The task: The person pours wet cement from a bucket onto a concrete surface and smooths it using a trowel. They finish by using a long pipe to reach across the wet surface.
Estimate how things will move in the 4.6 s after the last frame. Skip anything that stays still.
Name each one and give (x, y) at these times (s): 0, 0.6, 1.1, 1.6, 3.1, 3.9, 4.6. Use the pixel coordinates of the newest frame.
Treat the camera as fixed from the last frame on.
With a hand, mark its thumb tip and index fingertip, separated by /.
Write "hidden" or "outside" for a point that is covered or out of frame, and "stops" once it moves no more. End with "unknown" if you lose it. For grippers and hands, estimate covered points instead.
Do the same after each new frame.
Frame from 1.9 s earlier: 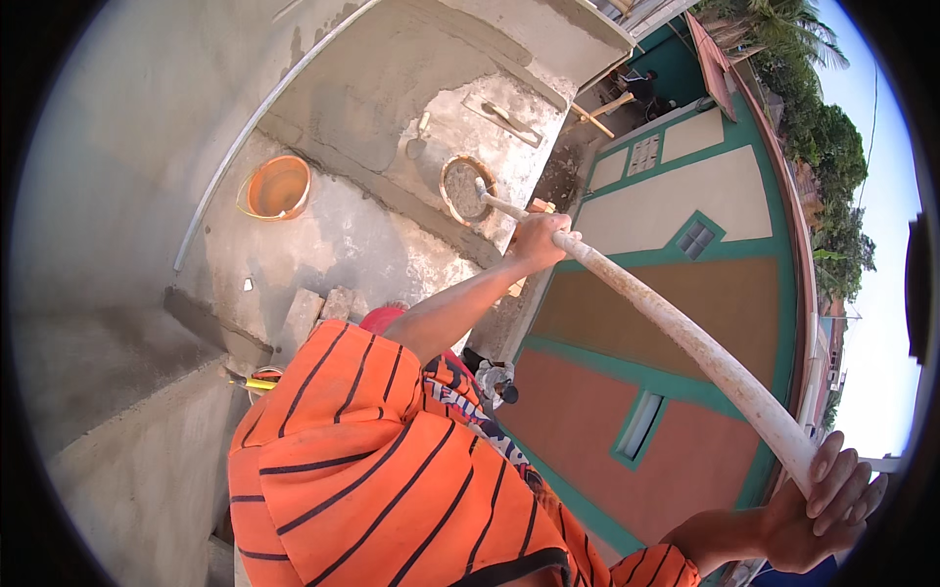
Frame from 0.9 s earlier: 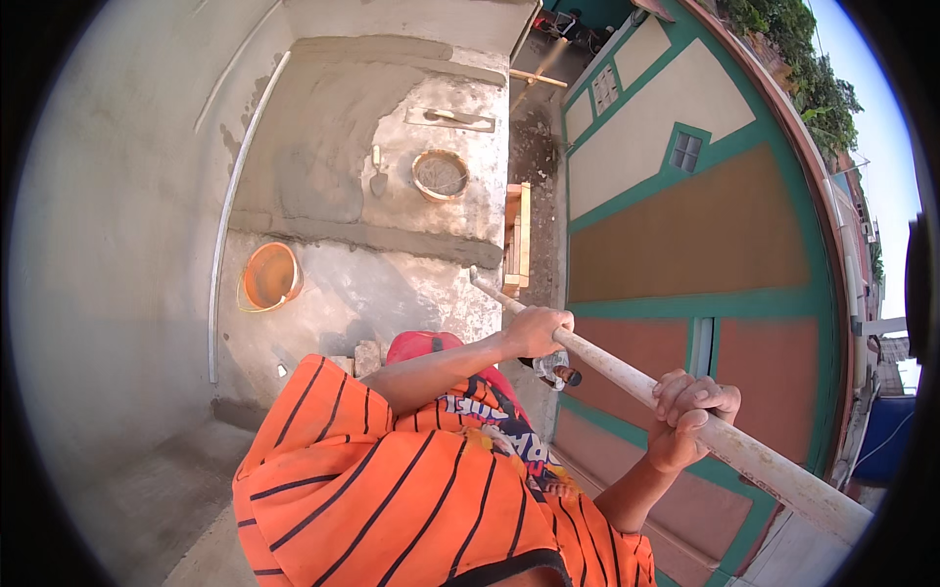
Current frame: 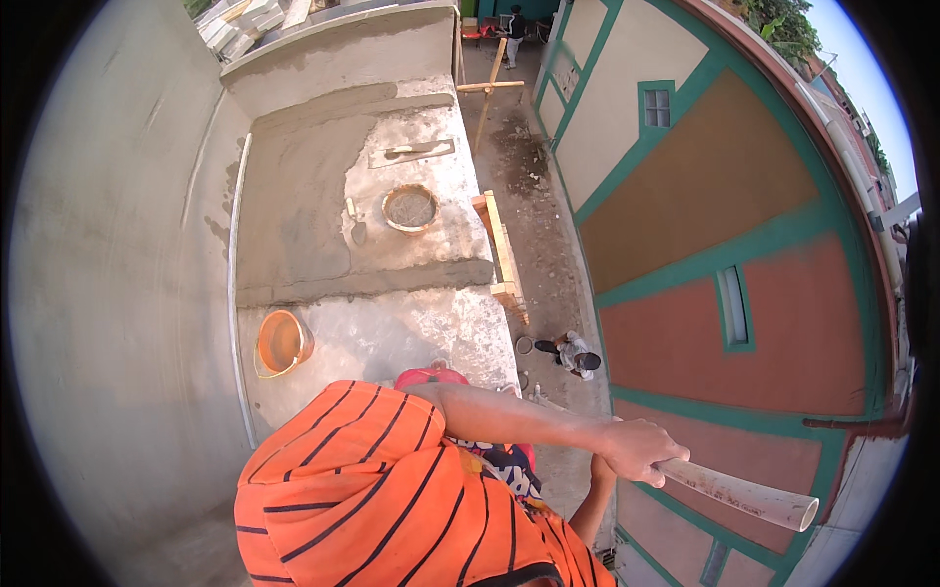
long white PVC pipe with hook: (646, 462) (572, 452) (554, 429) (549, 428) (543, 391) (542, 386) (582, 439)
left hand: (653, 482)/(670, 464) (564, 473)/(572, 472) (482, 413)/(483, 405) (449, 425)/(442, 418) (411, 465)/(411, 443) (417, 469)/(416, 447) (583, 469)/(590, 459)
right hand: (608, 436)/(612, 431) (612, 497)/(583, 489) (559, 464)/(556, 467) (543, 451)/(543, 454) (524, 405)/(520, 406) (521, 405)/(520, 407) (613, 473)/(598, 470)

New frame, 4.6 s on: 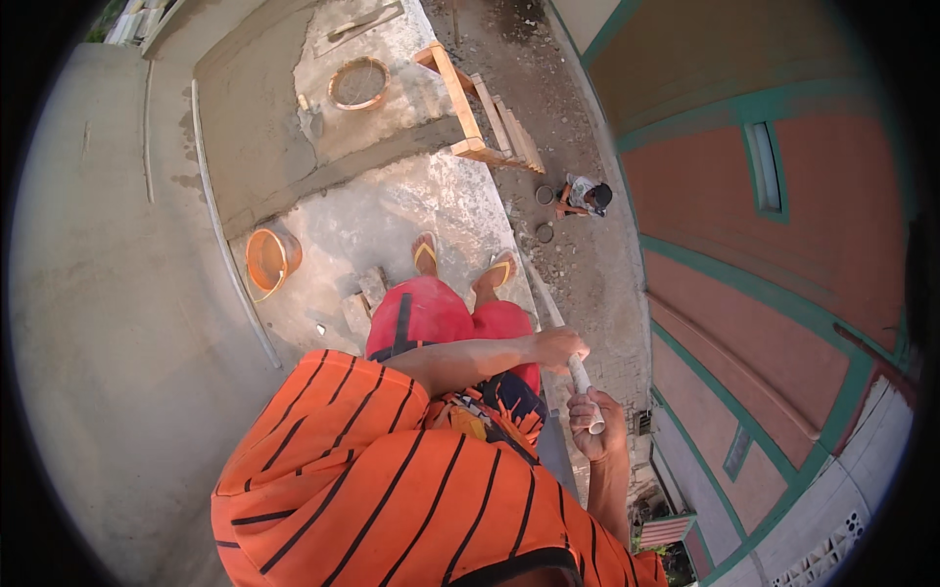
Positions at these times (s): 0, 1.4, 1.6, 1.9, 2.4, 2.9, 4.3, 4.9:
long white PVC pipe with hook: (561, 335) (645, 347) (374, 424) (307, 346) (220, 329) (275, 280) (617, 451) (561, 321)
cement-coated bucket of wet cement: hidden (437, 279) (300, 341) (246, 331) (197, 344) (350, 230) stops
left hand: (568, 369)/(577, 357) (620, 358)/(602, 336) (569, 321)/(546, 314) (403, 275)/(393, 271) (331, 244)/(323, 246) (366, 237)/(358, 231) (530, 425)/(640, 299) (568, 366)/(581, 363)

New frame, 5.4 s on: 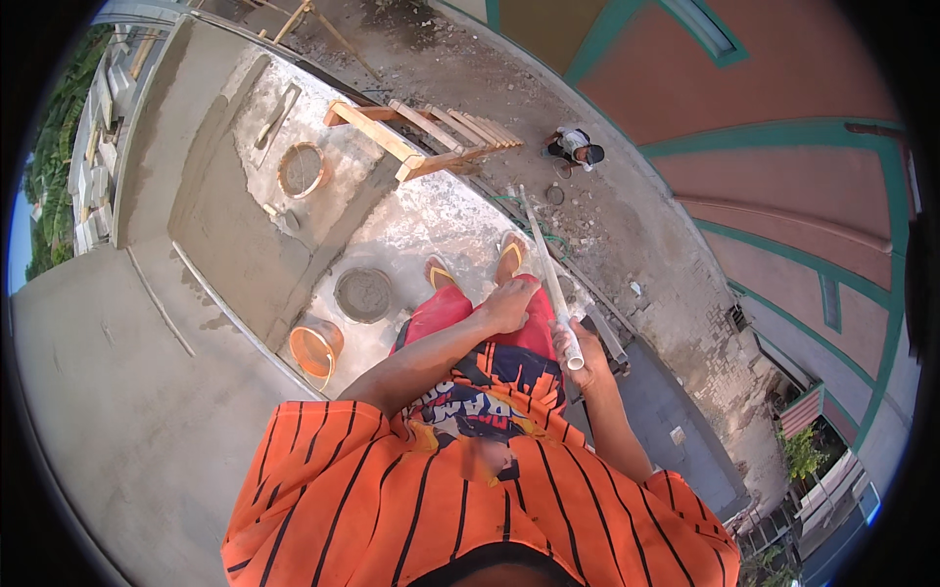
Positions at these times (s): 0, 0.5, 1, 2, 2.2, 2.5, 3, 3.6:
long white PVC pipe with hook: (548, 271) (562, 235) (553, 221) (544, 206) (538, 218) (541, 247) (549, 284) (510, 310)
small bucket of wet cement: (555, 194) (555, 194) (555, 194) (536, 165) (522, 170) (489, 190) (462, 230) (402, 323)
left hand: (523, 314)/(532, 287) (436, 361)/(418, 344) (437, 383)/(416, 362) (437, 383)/(415, 365) (442, 370)/(422, 351) (525, 312)/(518, 275) (592, 312)/(583, 306) (661, 555)/(708, 431)
right hand: (574, 316)/(554, 322) (552, 266)/(551, 273) (546, 251)/(544, 256) (545, 230)/(543, 233) (546, 248)/(543, 252) (572, 279)/(562, 282) (612, 319)/(597, 321) (570, 238)/(589, 270)

